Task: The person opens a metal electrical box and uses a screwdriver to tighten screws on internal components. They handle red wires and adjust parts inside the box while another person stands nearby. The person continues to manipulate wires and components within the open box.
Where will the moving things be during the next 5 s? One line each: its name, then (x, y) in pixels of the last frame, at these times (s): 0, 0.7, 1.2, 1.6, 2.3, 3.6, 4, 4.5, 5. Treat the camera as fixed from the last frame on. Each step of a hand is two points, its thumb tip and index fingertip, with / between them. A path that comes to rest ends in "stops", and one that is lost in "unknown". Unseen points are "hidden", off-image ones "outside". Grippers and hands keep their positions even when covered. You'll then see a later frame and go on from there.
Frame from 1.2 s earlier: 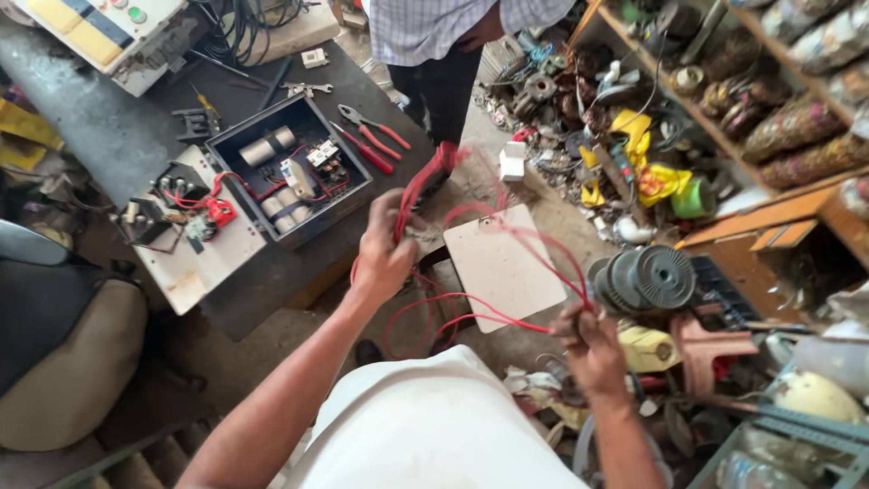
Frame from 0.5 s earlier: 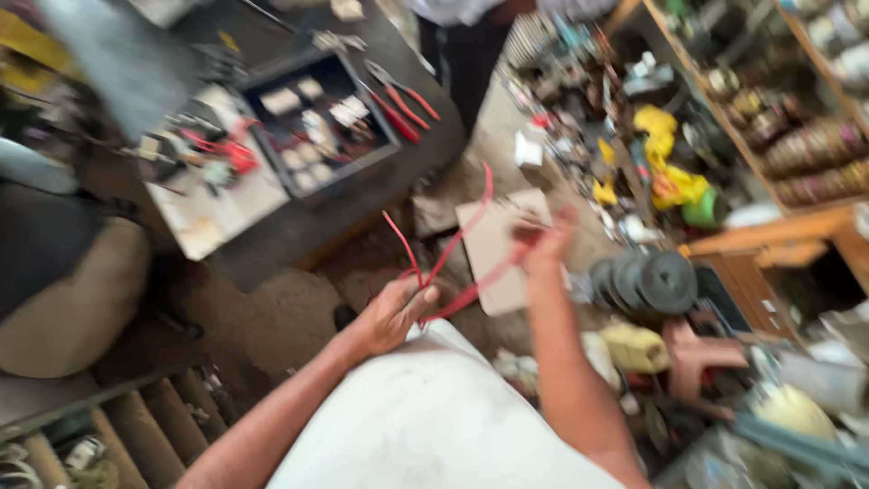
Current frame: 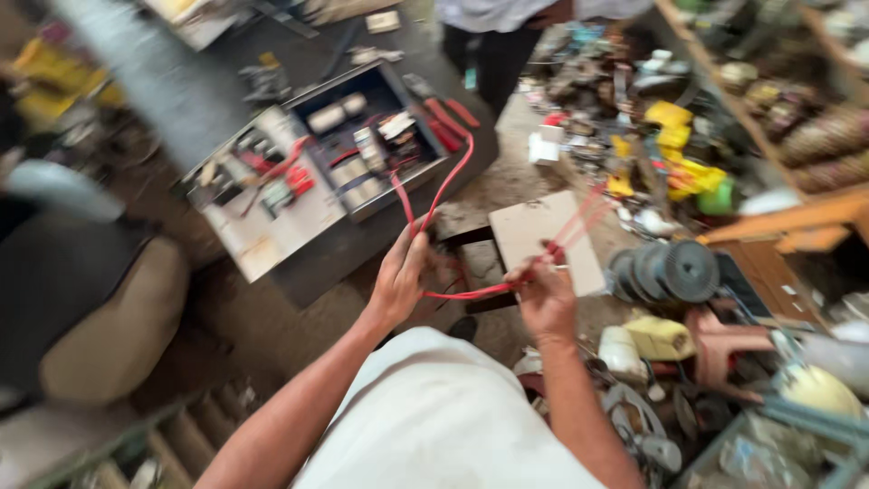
red wires: (464, 293) (453, 269) (446, 289) (423, 277) (420, 271) (420, 269) (412, 273) (417, 270) (469, 234)
left hand: (420, 239)/(435, 223) (420, 232)/(429, 223) (431, 230)/(435, 234) (407, 210)/(408, 216) (412, 206)/(408, 213) (417, 206)/(413, 213) (411, 207)/(408, 215) (411, 208)/(412, 216) (457, 253)/(457, 256)
right hand: (536, 265)/(537, 240) (511, 198)/(497, 198) (471, 202)/(473, 186) (443, 207)/(440, 195) (435, 207)/(433, 195) (431, 200)/(434, 192) (424, 200)/(426, 194) (423, 197)/(425, 191) (482, 218)/(467, 221)

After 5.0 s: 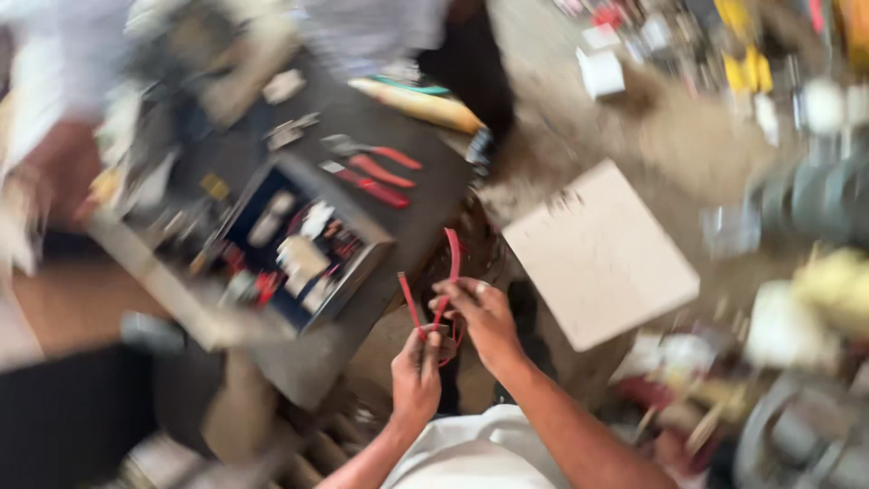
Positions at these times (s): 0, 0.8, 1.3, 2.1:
red wires: (445, 306) (375, 265) stops
left hand: (434, 336)/(443, 331) (354, 297)/(348, 297) (361, 280)/(360, 284) (369, 271)/(367, 278)
right hand: (452, 287)/(440, 291) (389, 240)/(389, 230) (377, 252)/(379, 247) (382, 260)/(380, 255)

